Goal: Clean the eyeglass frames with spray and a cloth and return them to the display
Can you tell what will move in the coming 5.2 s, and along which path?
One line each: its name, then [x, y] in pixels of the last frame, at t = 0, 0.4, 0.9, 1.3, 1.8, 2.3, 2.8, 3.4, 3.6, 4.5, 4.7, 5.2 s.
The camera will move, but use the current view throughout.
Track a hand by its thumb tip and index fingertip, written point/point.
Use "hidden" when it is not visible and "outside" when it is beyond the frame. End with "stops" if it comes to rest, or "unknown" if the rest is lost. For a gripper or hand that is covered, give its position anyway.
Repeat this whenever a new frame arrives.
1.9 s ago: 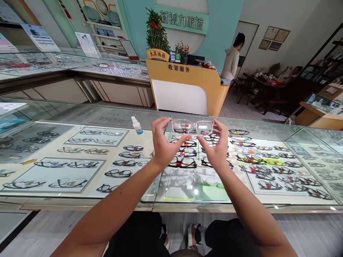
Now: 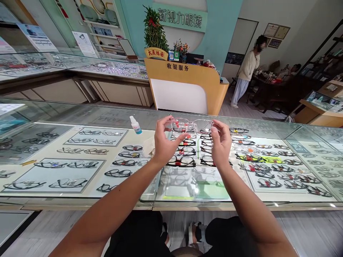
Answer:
clear eyeglass frames: [193, 126] [193, 127] [192, 127] [193, 127] [193, 127] [193, 130] [193, 135] [194, 134] [195, 128] [193, 122] [206, 116] [214, 123]
left hand: [187, 133]/[171, 117] [189, 136]/[173, 119] [189, 136]/[173, 118] [189, 136]/[174, 117] [188, 134]/[175, 116] [189, 138]/[181, 118] [192, 143]/[186, 122] [192, 142]/[186, 121] [190, 136]/[189, 135] [190, 124]/[189, 125] [203, 117]/[201, 118] [212, 124]/[211, 124]
right hand: [213, 129]/[213, 122] [215, 126]/[210, 123] [214, 125]/[206, 124] [214, 126]/[206, 124] [213, 126]/[206, 125] [210, 129]/[207, 128] [199, 136]/[196, 140] [199, 136]/[197, 140] [202, 130]/[200, 134] [193, 140]/[199, 152] [183, 149]/[194, 159] [186, 146]/[195, 156]

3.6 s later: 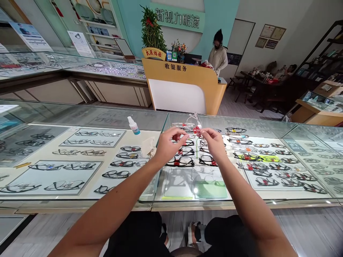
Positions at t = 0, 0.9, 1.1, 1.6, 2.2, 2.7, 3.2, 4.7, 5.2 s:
clear eyeglass frames: [193, 128] [190, 122] [203, 116] [212, 123] [212, 126] stops
black eyeglass frames with red accents: [177, 161] [177, 161] [177, 161] [177, 161] [177, 161] [177, 161] [174, 169] [189, 133] [188, 131]
left hand: [188, 136]/[187, 135] [188, 124]/[187, 125] [201, 117]/[199, 118] [210, 124]/[209, 124] [211, 123]/[210, 124] [179, 157]/[178, 158] [176, 167]/[174, 168] [189, 135]/[187, 134] [186, 132]/[185, 132]
right hand: [200, 131]/[198, 134] [191, 140]/[197, 152] [182, 149]/[192, 159] [184, 146]/[193, 156] [188, 144]/[196, 154] [203, 140]/[205, 152] [212, 130]/[208, 146] [192, 138]/[193, 140] [207, 129]/[205, 127]

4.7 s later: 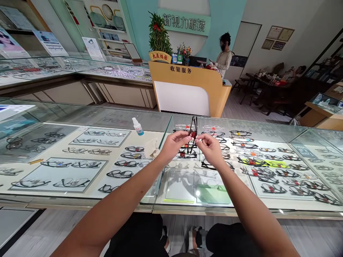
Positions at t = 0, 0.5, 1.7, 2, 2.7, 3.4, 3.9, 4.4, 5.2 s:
black eyeglass frames with red accents: [192, 135] [191, 133] [195, 134] [188, 129] [177, 122] [196, 132] [200, 132] [200, 132] [198, 137]
small spray bottle: [138, 127] [138, 127] [138, 127] [138, 127] [138, 127] [138, 127] [138, 127] [140, 126] [174, 139]
left hand: [192, 137]/[190, 136] [190, 134]/[188, 134] [191, 136]/[190, 136] [185, 131]/[185, 130] [178, 125]/[176, 124] [190, 136]/[192, 136] [142, 121]/[128, 117] [147, 123]/[143, 122] [173, 127]/[178, 144]
right hand: [196, 140]/[196, 142] [211, 131]/[209, 130] [197, 139]/[196, 133] [199, 138]/[200, 134] [196, 142]/[200, 142] [192, 145]/[190, 138] [198, 140]/[194, 140] [199, 139]/[193, 136] [196, 140]/[188, 141]

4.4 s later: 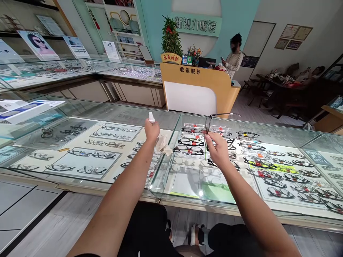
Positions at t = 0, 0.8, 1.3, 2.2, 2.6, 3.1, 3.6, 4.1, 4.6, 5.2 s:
black eyeglass frames with red accents: [207, 131] [205, 135] [198, 139] [207, 132] stops
small spray bottle: [152, 122] [183, 133] [187, 135] [190, 139] [179, 127] [151, 122] stops
beige cleaning cloth: [163, 146] [163, 146] [163, 146] [163, 146] [163, 146] [163, 146] [163, 146] [160, 145] [174, 130] [190, 141]
left hand: [158, 120]/[155, 119] [184, 124]/[187, 140] [190, 128]/[190, 140] [197, 136]/[191, 147] [186, 124]/[184, 132] [158, 123]/[154, 121] [154, 121]/[140, 114] [166, 141]/[163, 136] [176, 121]/[177, 118] [196, 130]/[194, 131]
right hand: [207, 137]/[201, 133] [204, 137]/[197, 138] [199, 141]/[190, 143] [208, 133]/[199, 136] [209, 133]/[199, 135] [210, 133]/[200, 134] [210, 133]/[200, 134] [210, 133]/[200, 133] [212, 131]/[202, 132] [209, 133]/[201, 134]

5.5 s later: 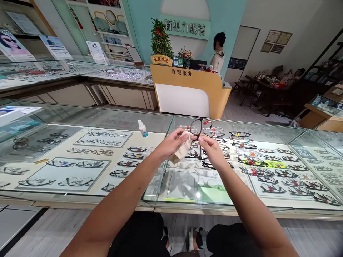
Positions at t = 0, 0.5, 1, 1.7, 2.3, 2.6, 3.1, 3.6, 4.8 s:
beige cleaning cloth: [182, 147] [189, 145] [192, 149] [193, 150] stops
left hand: [191, 135]/[187, 136] [190, 134]/[188, 137] [189, 132]/[198, 136] [194, 137]/[200, 140] [194, 139]/[196, 146] [196, 140]/[197, 145] [199, 146]/[198, 145] [196, 140]/[196, 139] [194, 137]/[197, 138]
right hand: [198, 138]/[191, 141] [204, 134]/[196, 135] [203, 135]/[195, 137] [203, 135]/[195, 136] [199, 138]/[191, 138] [198, 140]/[190, 140] [200, 138]/[194, 142] [197, 140]/[189, 144] [197, 139]/[189, 139]

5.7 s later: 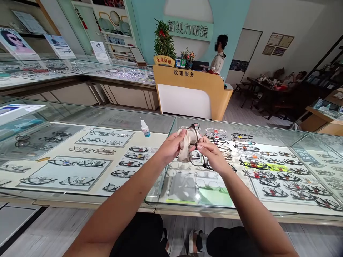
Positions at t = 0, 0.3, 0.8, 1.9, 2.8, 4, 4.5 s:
black eyeglass frames with red accents: [196, 146] [193, 147] [193, 148] [194, 146] [192, 147] [207, 137] [207, 140]
beige cleaning cloth: [185, 144] [184, 146] [185, 146] [183, 146] [185, 144] [176, 138] [156, 155]
left hand: [188, 130]/[191, 138] [191, 132]/[192, 140] [196, 138]/[191, 139] [188, 130]/[191, 134] [193, 134]/[189, 136] [177, 121]/[179, 127] [167, 140]/[161, 145]
right hand: [197, 146]/[189, 150] [195, 149]/[187, 153] [194, 147]/[188, 153] [195, 146]/[187, 150] [192, 150]/[183, 153] [210, 137]/[201, 141] [211, 139]/[204, 147]

